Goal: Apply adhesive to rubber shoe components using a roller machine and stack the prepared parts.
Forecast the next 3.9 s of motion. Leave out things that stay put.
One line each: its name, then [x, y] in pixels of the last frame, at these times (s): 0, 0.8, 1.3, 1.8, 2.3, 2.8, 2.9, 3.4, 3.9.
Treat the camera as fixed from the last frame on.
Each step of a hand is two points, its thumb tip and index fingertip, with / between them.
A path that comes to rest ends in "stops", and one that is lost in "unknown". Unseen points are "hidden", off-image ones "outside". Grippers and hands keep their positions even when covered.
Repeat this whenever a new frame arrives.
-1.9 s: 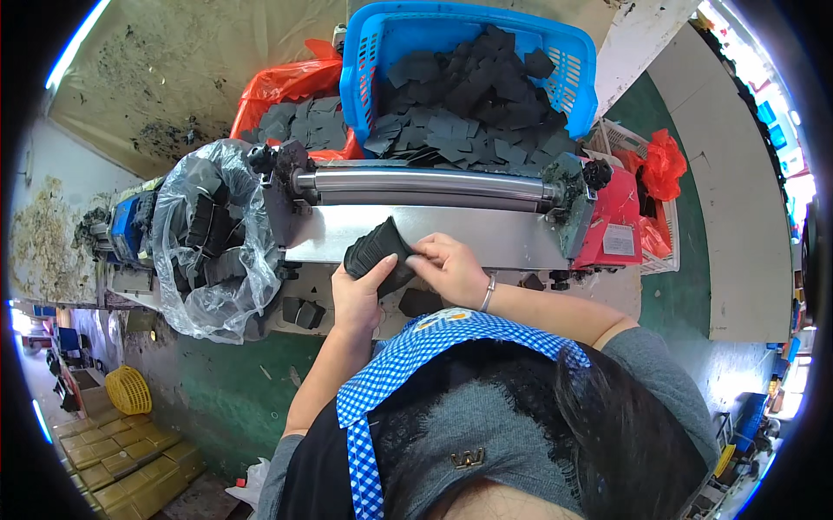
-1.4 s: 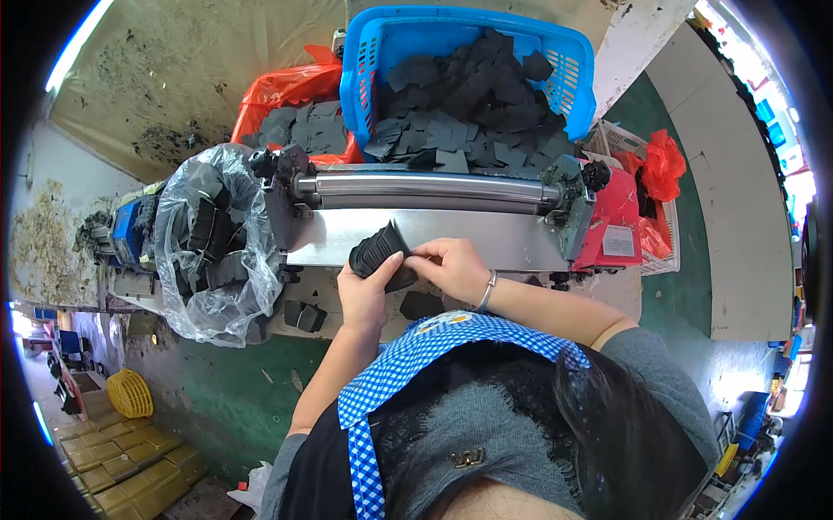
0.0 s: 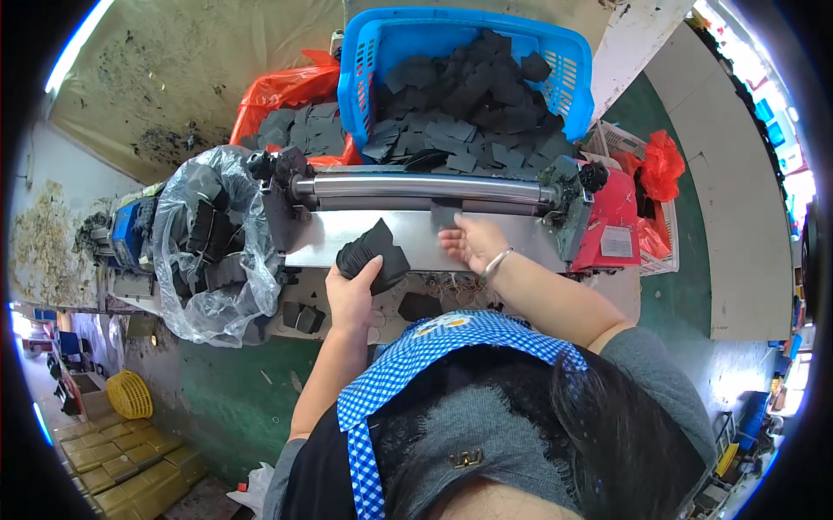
left hand: [381, 259]/[376, 249] [393, 255]/[384, 245] [384, 252]/[383, 246] [395, 259]/[386, 251] [392, 258]/[385, 250] [392, 260]/[386, 252] [397, 258]/[390, 252] [394, 255]/[386, 249] [403, 260]/[399, 253]
right hand: [444, 223]/[436, 237] [437, 234]/[433, 244] [439, 232]/[435, 242] [408, 273]/[411, 257] [406, 268]/[410, 254] [418, 255]/[418, 255] [410, 264]/[414, 266] [429, 242]/[426, 251] [412, 263]/[412, 267]

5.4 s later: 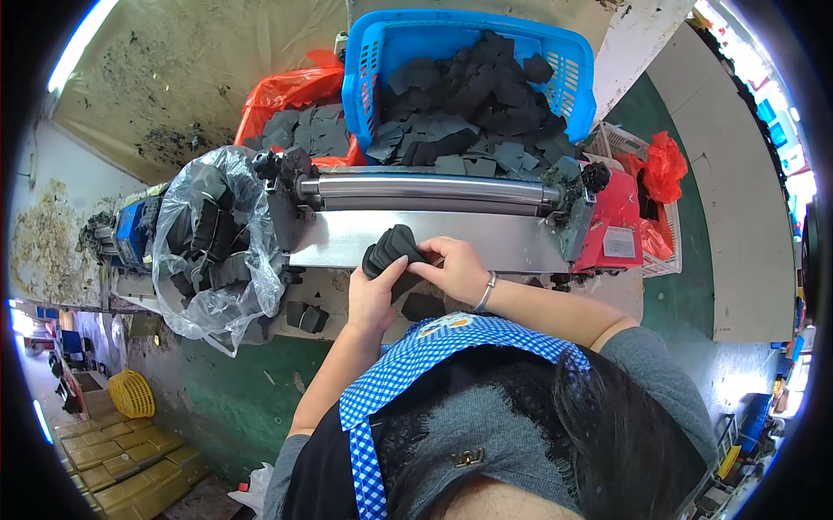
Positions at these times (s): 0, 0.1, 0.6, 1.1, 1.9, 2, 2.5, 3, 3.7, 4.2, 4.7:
stack of black rubber pieces: [392, 255] [389, 259] [382, 259] [367, 253] [375, 256] [383, 255] [385, 250] [383, 258] [387, 250] [379, 262] [392, 263]
black rubber piece: hidden hidden hidden hidden hidden hidden hidden hidden [452, 202] [469, 206] hidden
left hand: [404, 258]/[401, 250] [401, 261]/[397, 253] [394, 263]/[389, 247] [381, 255]/[376, 242] [382, 259]/[376, 257] [394, 259]/[388, 256] [390, 258]/[388, 260] [399, 253]/[398, 257] [394, 253]/[393, 260] [383, 261]/[385, 262] [408, 259]/[407, 262]
right hand: [414, 269]/[419, 254] [416, 271]/[418, 258] [412, 263]/[413, 261] [443, 232]/[444, 247] [451, 220]/[445, 227] [422, 255]/[420, 252] [439, 228]/[435, 235] [424, 249]/[421, 249] [420, 252]/[422, 253] [458, 262]/[466, 238] [416, 275]/[415, 266]

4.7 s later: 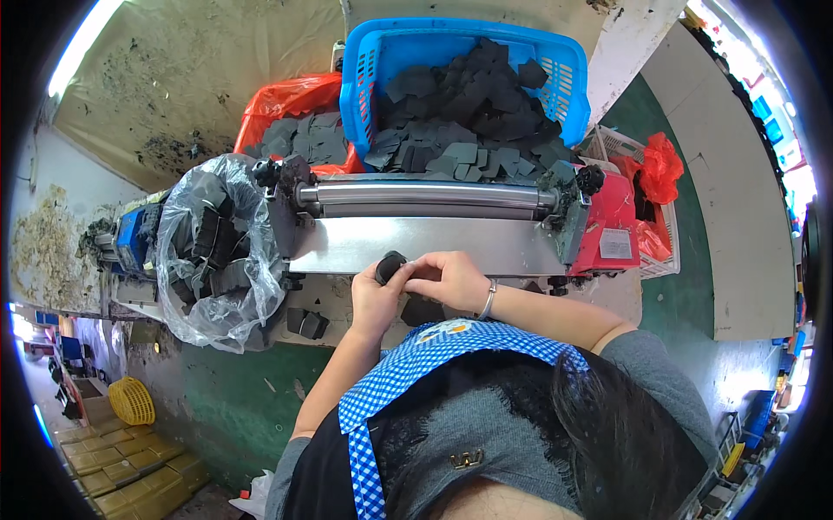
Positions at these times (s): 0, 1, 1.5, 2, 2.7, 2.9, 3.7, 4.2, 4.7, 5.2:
stack of black rubber pieces: [422, 312] [422, 312] [422, 312] [422, 312] [422, 312] [422, 312] [412, 312] [397, 256] [379, 267] [374, 270]
black rubber piece: hidden hidden hidden hidden [409, 267] [450, 221] hidden hidden hidden hidden
left hand: [407, 264]/[406, 267] [401, 254]/[403, 255] [393, 260]/[395, 259] [390, 257]/[391, 262] [391, 263]/[394, 267] [413, 300]/[400, 296] [409, 325]/[391, 302] [383, 263]/[390, 249] [389, 262]/[392, 251] [383, 265]/[382, 256]
right hand: [415, 280]/[414, 271] [414, 270]/[410, 252] [413, 267]/[408, 267] [424, 245]/[421, 256] [418, 260]/[417, 273] [455, 215]/[449, 227] [443, 255]/[443, 254] [413, 274]/[408, 239] [416, 265]/[416, 255] [412, 256]/[416, 260]

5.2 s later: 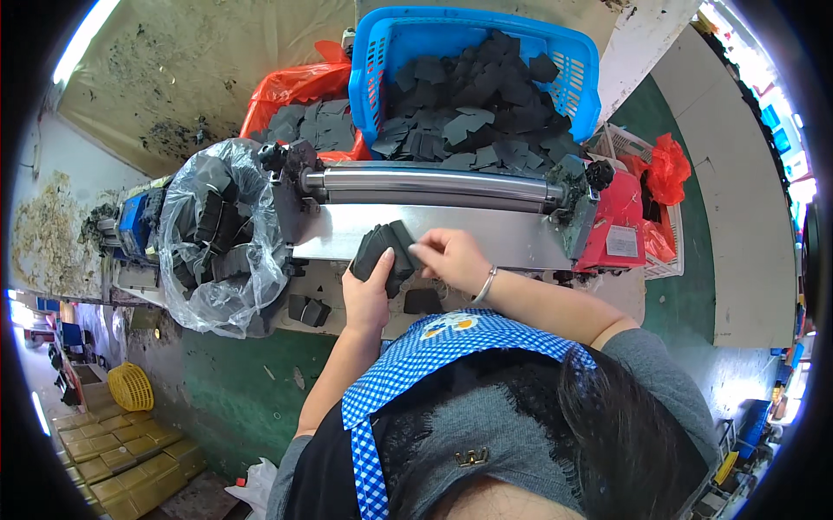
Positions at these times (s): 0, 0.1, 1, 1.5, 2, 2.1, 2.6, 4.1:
black rubber piece: [405, 243] [432, 226] hidden hidden hidden hidden hidden hidden
right hand: [419, 245]/[422, 249] [445, 220]/[443, 230] [447, 215]/[445, 226] [419, 253]/[425, 254] [421, 248]/[424, 248] [418, 256]/[423, 250] [444, 229]/[440, 234] [416, 256]/[416, 261]

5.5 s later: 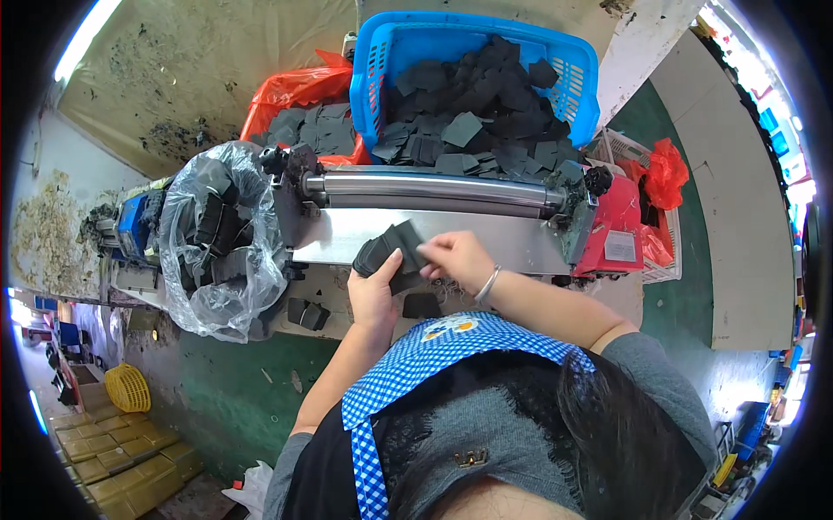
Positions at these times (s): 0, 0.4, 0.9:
right hand: [427, 245]/[425, 252] [422, 249]/[424, 254] [456, 220]/[454, 230]

